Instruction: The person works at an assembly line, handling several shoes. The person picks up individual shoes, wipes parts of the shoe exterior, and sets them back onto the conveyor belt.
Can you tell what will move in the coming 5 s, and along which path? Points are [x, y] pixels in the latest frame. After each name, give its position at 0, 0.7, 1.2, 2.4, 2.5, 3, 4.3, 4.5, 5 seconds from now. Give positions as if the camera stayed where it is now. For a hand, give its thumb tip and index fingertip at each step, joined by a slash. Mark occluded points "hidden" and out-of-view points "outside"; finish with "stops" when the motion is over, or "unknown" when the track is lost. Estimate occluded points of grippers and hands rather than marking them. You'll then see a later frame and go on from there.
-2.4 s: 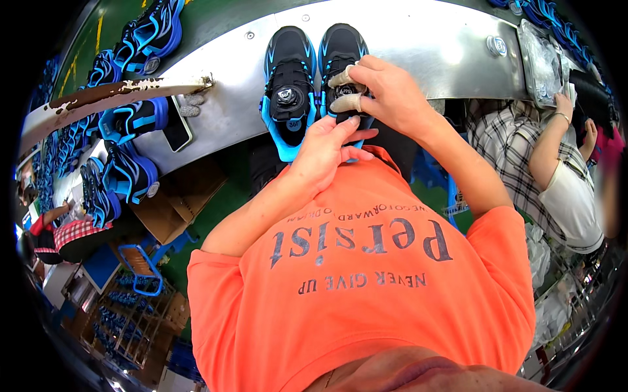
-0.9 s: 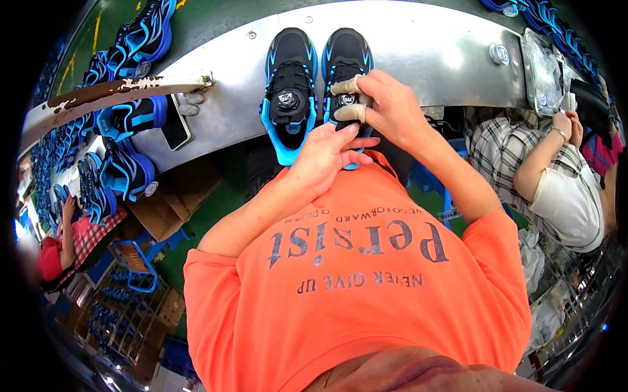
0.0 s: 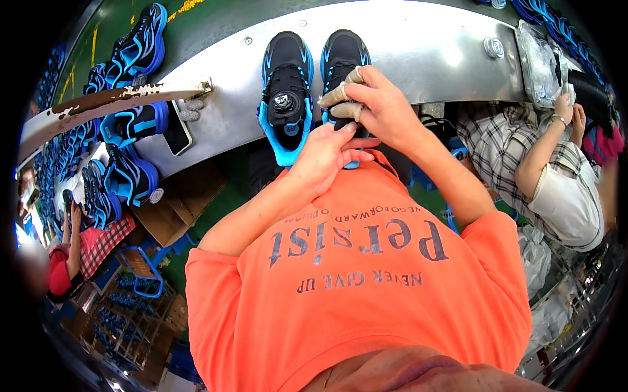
black and blue sneaker: [344, 92] [342, 90] [341, 90] [340, 90] [360, 66] [341, 53] stops
left hand: [355, 121]/[366, 120] [337, 119]/[340, 122] [347, 102]/[333, 88] [274, 89]/[277, 80] [293, 108]/[290, 95] [290, 117]/[298, 95] [288, 122]/[297, 92] [288, 121]/[291, 85] [292, 126]/[291, 87]
right hand: [342, 110]/[328, 102] [376, 71]/[375, 48] [339, 114]/[332, 77] [367, 104]/[354, 60] [392, 77]/[378, 39] [260, 64]/[257, 47] [267, 67]/[262, 52] stops

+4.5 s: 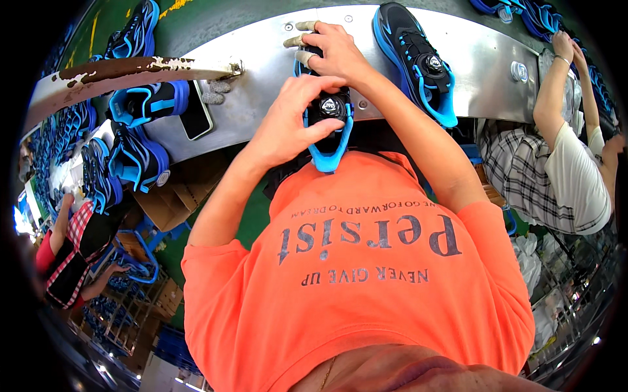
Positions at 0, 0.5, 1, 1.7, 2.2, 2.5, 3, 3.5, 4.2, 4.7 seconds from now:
black and blue sneaker: [326, 101] [326, 101] [324, 102] [320, 96] [317, 99] [316, 97] [308, 72] [145, 5] [149, 32] [149, 32]
black and blue sneaker: [417, 65] [417, 65] [417, 65] [417, 65] [417, 65] [417, 65] [361, 65] outside [198, 1] [198, 1]
black and blue sneaker: hidden hidden hidden hidden hidden hidden outside outside outside [295, 103]
black and blue sneaker: hidden hidden hidden hidden hidden hidden outside outside outside [361, 97]
left hand: [330, 115]/[337, 79] [333, 121]/[337, 81] [319, 109]/[338, 91] [333, 104]/[303, 97] [316, 113]/[320, 90] [312, 126]/[311, 102] [362, 129]/[354, 103] outside [366, 12]/[345, 1] [337, 115]/[335, 81]
right hand: [302, 55]/[296, 40] [302, 57]/[296, 42] [315, 52]/[308, 33] [325, 119]/[307, 78] [320, 100]/[303, 64] [365, 71]/[354, 47] [394, 67]/[383, 55] [378, 81]/[362, 73] [403, 77]/[406, 48] [377, 101]/[355, 68]

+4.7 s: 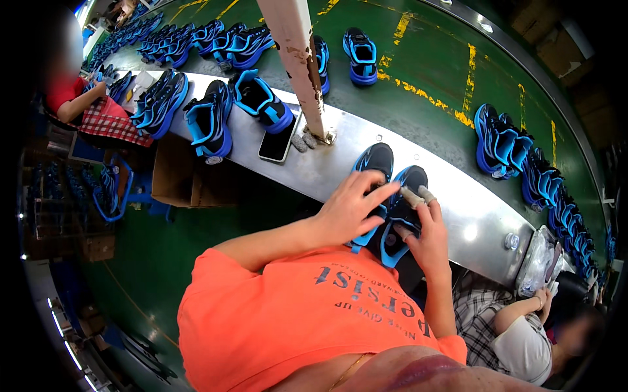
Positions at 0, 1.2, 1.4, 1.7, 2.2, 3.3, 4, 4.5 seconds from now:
black and blue sneaker: [369, 191] [375, 191] [376, 192] [377, 197] [377, 195] [386, 198] stops
left hand: [378, 218]/[394, 194] [360, 219]/[381, 205] [360, 226]/[379, 210] [372, 202]/[380, 197] [377, 203]/[382, 197] [371, 203]/[383, 193] [406, 240]/[406, 247] [405, 240]/[399, 244]
right hand: [405, 224]/[407, 195] [402, 240]/[397, 220] [396, 244]/[392, 225] [402, 242]/[394, 227] [382, 250]/[387, 233] [400, 235]/[397, 219] [405, 230]/[408, 214] [411, 228]/[410, 211]

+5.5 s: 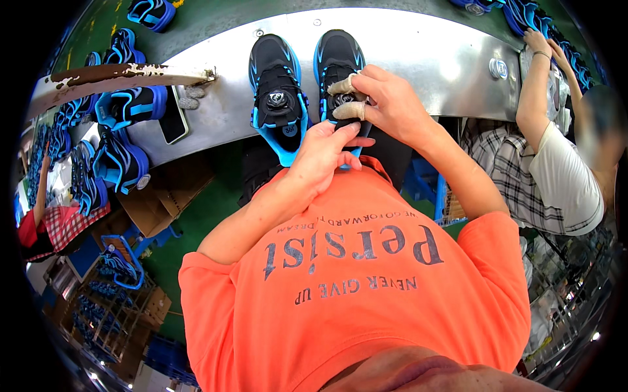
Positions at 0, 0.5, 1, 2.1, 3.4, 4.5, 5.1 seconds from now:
black and blue sneaker: [278, 98] [278, 98] [278, 98] [278, 98] [280, 98] [269, 96] [242, 64]
black and blue sneaker: [341, 92] [340, 92] [338, 91] [342, 99] [341, 97] [341, 97] [316, 90]
left hand: [356, 121]/[363, 121] [357, 122]/[362, 123] [355, 122]/[362, 125] [334, 113]/[334, 90] [287, 115]/[297, 89] [272, 116]/[284, 87] [296, 100]/[287, 106]
right hand: [349, 108]/[334, 92] [346, 110]/[331, 95] [341, 111]/[331, 96] [353, 121]/[341, 76] [250, 67]/[241, 43] [274, 51]/[264, 31] [377, 64]/[370, 53]

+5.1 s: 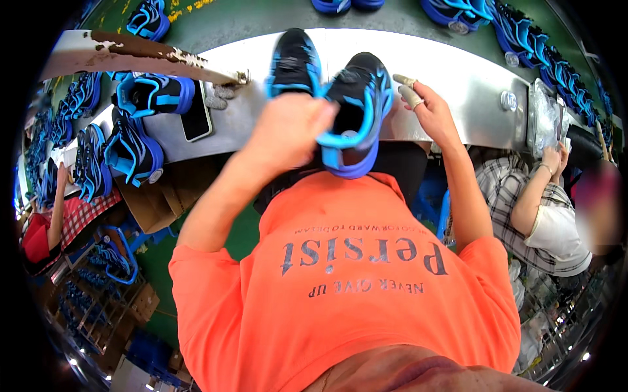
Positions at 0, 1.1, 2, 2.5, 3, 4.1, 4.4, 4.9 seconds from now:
black and blue sneaker: [294, 76] [145, 37] stops
black and blue sneaker: [356, 113] [217, 19] stops
black and blue sneaker: [332, 5] [323, 73] [318, 116] [311, 116] [305, 95] [314, 97] [312, 101] [315, 97]
black and blue sneaker: [367, 4] [374, 58] [370, 115] [367, 115] [356, 98] [363, 111] [368, 117] [378, 117]
left hand: [335, 119]/[323, 124] [339, 133]/[327, 120] [318, 144]/[337, 126] [311, 143]/[328, 119] [303, 105]/[315, 76] [336, 106]/[337, 95] [330, 107]/[339, 91] [329, 105]/[326, 83]
right hand: [403, 92]/[397, 80] [380, 110]/[376, 100] [387, 135]/[367, 111] [377, 144]/[361, 128] [357, 116]/[345, 95] [379, 125]/[367, 103] [387, 127]/[375, 110] [381, 134]/[372, 116]

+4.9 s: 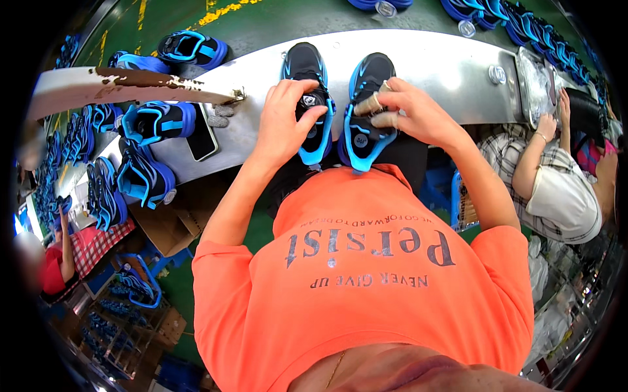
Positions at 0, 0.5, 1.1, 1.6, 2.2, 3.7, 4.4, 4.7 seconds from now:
black and blue sneaker: [307, 101] [306, 104] [306, 104] [306, 104] [306, 104] [319, 116] [315, 116] [315, 110]
left hand: [321, 106]/[315, 86] [380, 135]/[380, 139] [382, 139]/[382, 139] [382, 140]/[383, 139] [381, 139]/[382, 138] [321, 126]/[327, 93] [325, 130]/[329, 99] [313, 126]/[323, 108]
right hand: [375, 126]/[364, 110] [375, 122]/[368, 106] [377, 123]/[366, 103] [377, 133]/[363, 116] [375, 123]/[367, 107] [284, 79]/[274, 63] [285, 79]/[277, 62] [304, 60]/[297, 45]

